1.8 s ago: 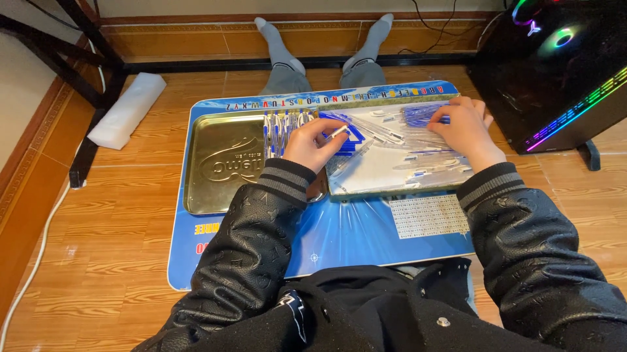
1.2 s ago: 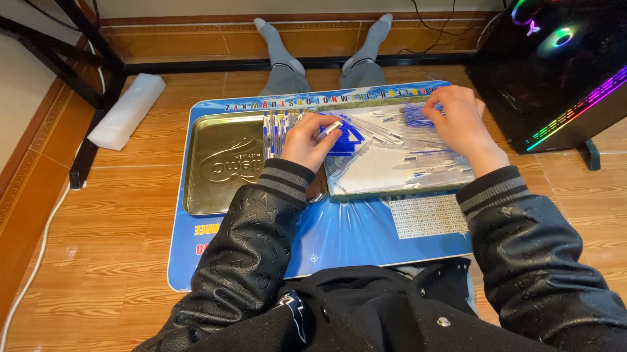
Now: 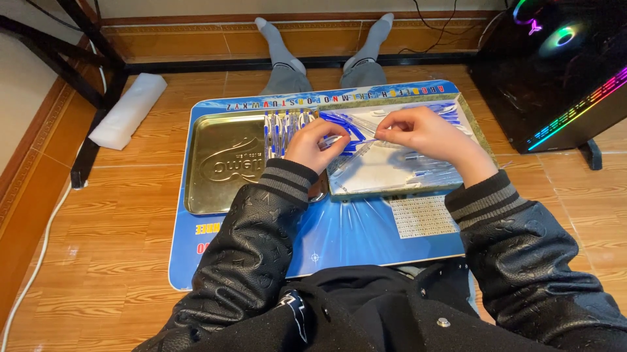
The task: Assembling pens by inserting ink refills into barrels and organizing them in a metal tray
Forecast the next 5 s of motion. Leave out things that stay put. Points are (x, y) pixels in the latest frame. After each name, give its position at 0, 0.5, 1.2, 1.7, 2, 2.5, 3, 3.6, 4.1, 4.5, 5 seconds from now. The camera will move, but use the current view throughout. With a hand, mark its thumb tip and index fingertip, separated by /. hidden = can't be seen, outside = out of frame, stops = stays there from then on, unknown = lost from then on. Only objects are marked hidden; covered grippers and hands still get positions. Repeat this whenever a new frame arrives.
thin blue ink refill: (370, 141) (376, 136) (377, 114) (349, 126) hidden hidden hidden hidden hidden hidden hidden
blue pen plunger: hidden hidden hidden hidden hidden hidden (345, 130) (360, 125) (346, 126) (338, 129) hidden
left hand: (346, 139)/(346, 135) (348, 144)/(349, 142) (340, 136)/(344, 134) (341, 133)/(340, 129) (344, 134)/(344, 130) (343, 134)/(343, 130) (337, 131)/(335, 126) (342, 139)/(341, 133) (335, 136)/(335, 130) (338, 135)/(336, 130) (335, 131)/(332, 132)
right hand: (384, 136)/(378, 138) (387, 125)/(380, 124) (410, 92)/(400, 95) (352, 139)/(347, 110) (342, 147)/(337, 137) (337, 146)/(338, 137) (342, 138)/(335, 130) (347, 130)/(347, 124) (357, 116)/(355, 115) (342, 130)/(341, 124) (345, 127)/(331, 123)

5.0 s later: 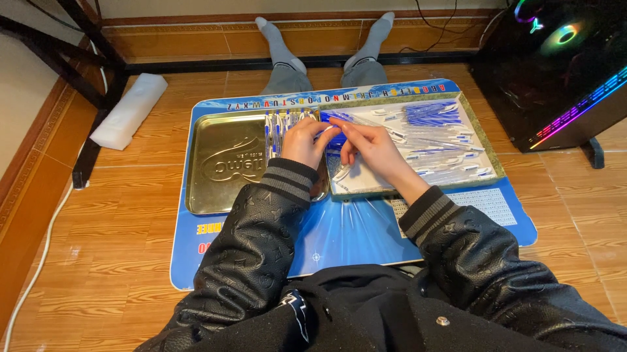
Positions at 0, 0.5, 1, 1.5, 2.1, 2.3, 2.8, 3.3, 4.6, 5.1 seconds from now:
clear pen barrel with white clip: (320, 133) (321, 123) (327, 118) (318, 105) (308, 102) (302, 109) (282, 106) (263, 114) (249, 136) (255, 136)
left hand: (336, 130)/(333, 131) (332, 120)/(330, 123) (327, 121)/(331, 109) (305, 124)/(324, 102) (301, 110)/(310, 87) (310, 112)/(305, 98) (283, 115)/(279, 100) (264, 125)/(259, 114) (241, 153)/(238, 152) (245, 150)/(242, 151)
right hand: (346, 126)/(332, 122) (347, 125)/(334, 111) (355, 119)/(340, 114) (352, 120)/(337, 119) (367, 116)/(349, 115) (396, 91)/(374, 92) (410, 83)/(388, 92) (406, 86)/(385, 95) (408, 75)/(386, 85) (408, 77)/(387, 86)

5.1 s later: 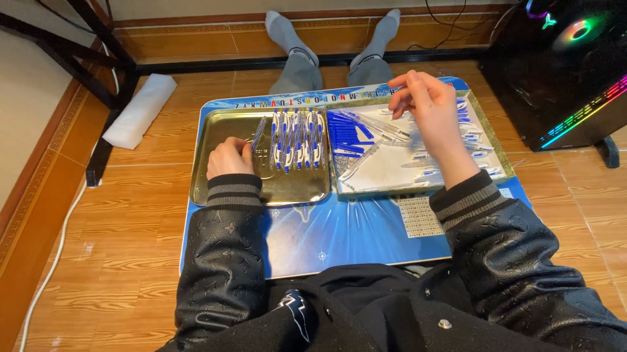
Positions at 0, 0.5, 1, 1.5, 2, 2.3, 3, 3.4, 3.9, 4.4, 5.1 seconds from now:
clear pen barrel with white clip: (258, 135) (262, 133) (267, 132) (270, 130) (266, 139) stops
clear pen barrel with white clip: hidden hidden hidden hidden hidden (390, 128) (365, 105) (331, 106) (284, 95) (296, 103) (332, 120)
left hand: (248, 149)/(245, 150) (261, 148)/(256, 147) (265, 147)/(262, 146) (269, 131)/(263, 123) (335, 130)/(341, 123) (340, 133)/(343, 129) (341, 123)/(336, 110) (330, 112)/(329, 104) (266, 97)/(261, 98) (300, 103)/(303, 91) (335, 124)/(340, 107)
right hand: (412, 74)/(390, 84) (411, 78)/(390, 88) (399, 124)/(396, 119) (409, 149)/(408, 138) (412, 151)/(411, 147) (394, 136)/(394, 127) (386, 100)/(383, 93) (372, 116)/(367, 109) (348, 186)/(347, 179) (357, 190)/(354, 183) (344, 188)/(348, 178)

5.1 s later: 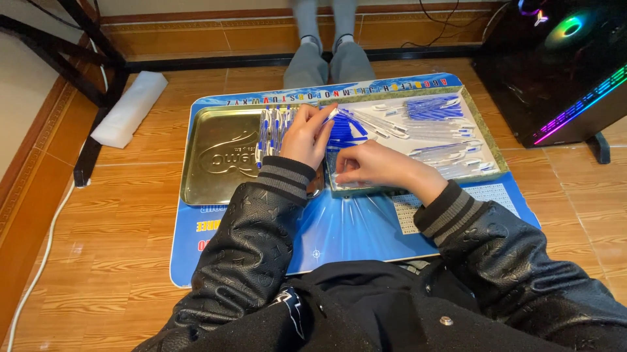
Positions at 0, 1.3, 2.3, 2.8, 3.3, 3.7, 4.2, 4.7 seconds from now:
clear pen barrel with white clip: (328, 117) (326, 118) (328, 121) (328, 116) (328, 128) (330, 133) (328, 134) (324, 130)
left hand: (331, 122)/(336, 104) (331, 121)/(332, 104) (332, 125)/(333, 114) (328, 121)/(337, 106) (335, 128)/(343, 116) (344, 132)/(344, 123) (345, 128)/(348, 123) (339, 124)/(339, 121)
right hand: (340, 186)/(344, 176) (335, 173)/(340, 161) (336, 171)/(335, 164) (334, 165)/(333, 156) (352, 117)/(353, 105) (356, 112)/(358, 102) (350, 117)/(351, 108) (351, 115)/(352, 106)

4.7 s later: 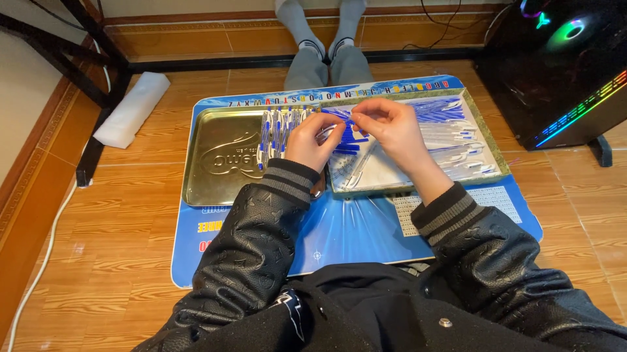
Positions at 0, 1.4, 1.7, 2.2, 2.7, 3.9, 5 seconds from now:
thin blue ink refill: hidden hidden hidden hidden hidden (423, 116) (371, 128)
right hand: (354, 118)/(355, 108) (435, 113)/(432, 112) (430, 123)/(431, 121) (433, 118)/(437, 105) (436, 123)/(437, 116) (432, 114)/(434, 113) (388, 123)/(382, 124)

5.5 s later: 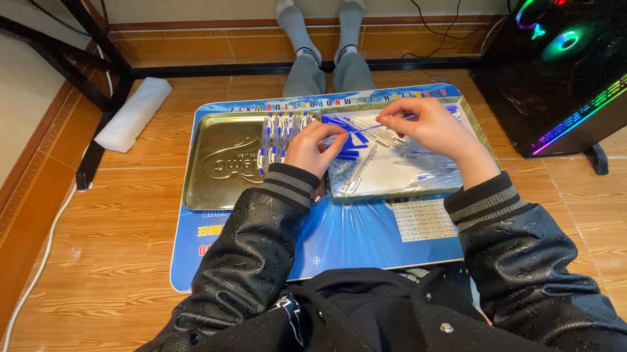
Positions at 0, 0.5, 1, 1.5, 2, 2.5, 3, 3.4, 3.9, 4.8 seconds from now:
clear pen barrel with white clip: (328, 141) (328, 141) (330, 140) (332, 137) (332, 136) (333, 137) (333, 138) (333, 139) (334, 138) (315, 129)
thin blue ink refill: (370, 128) (369, 122) (366, 118) (348, 129) hidden hidden hidden hidden hidden hidden
left hand: (344, 138)/(345, 134) (345, 138)/(346, 133) (345, 138)/(345, 131) (346, 137)/(345, 129) (344, 137)/(344, 128) (344, 137)/(344, 128) (344, 136)/(344, 128) (345, 136)/(346, 128) (345, 136)/(346, 128) (329, 123)/(327, 118)
right hand: (386, 123)/(381, 119) (385, 111)/(378, 104) (387, 98)/(381, 101) (354, 128)/(351, 126) (350, 129)/(347, 123) (343, 142)/(343, 133) (343, 131)/(338, 120) (345, 127)/(340, 120) (343, 126)/(338, 121) (345, 107)/(340, 106)

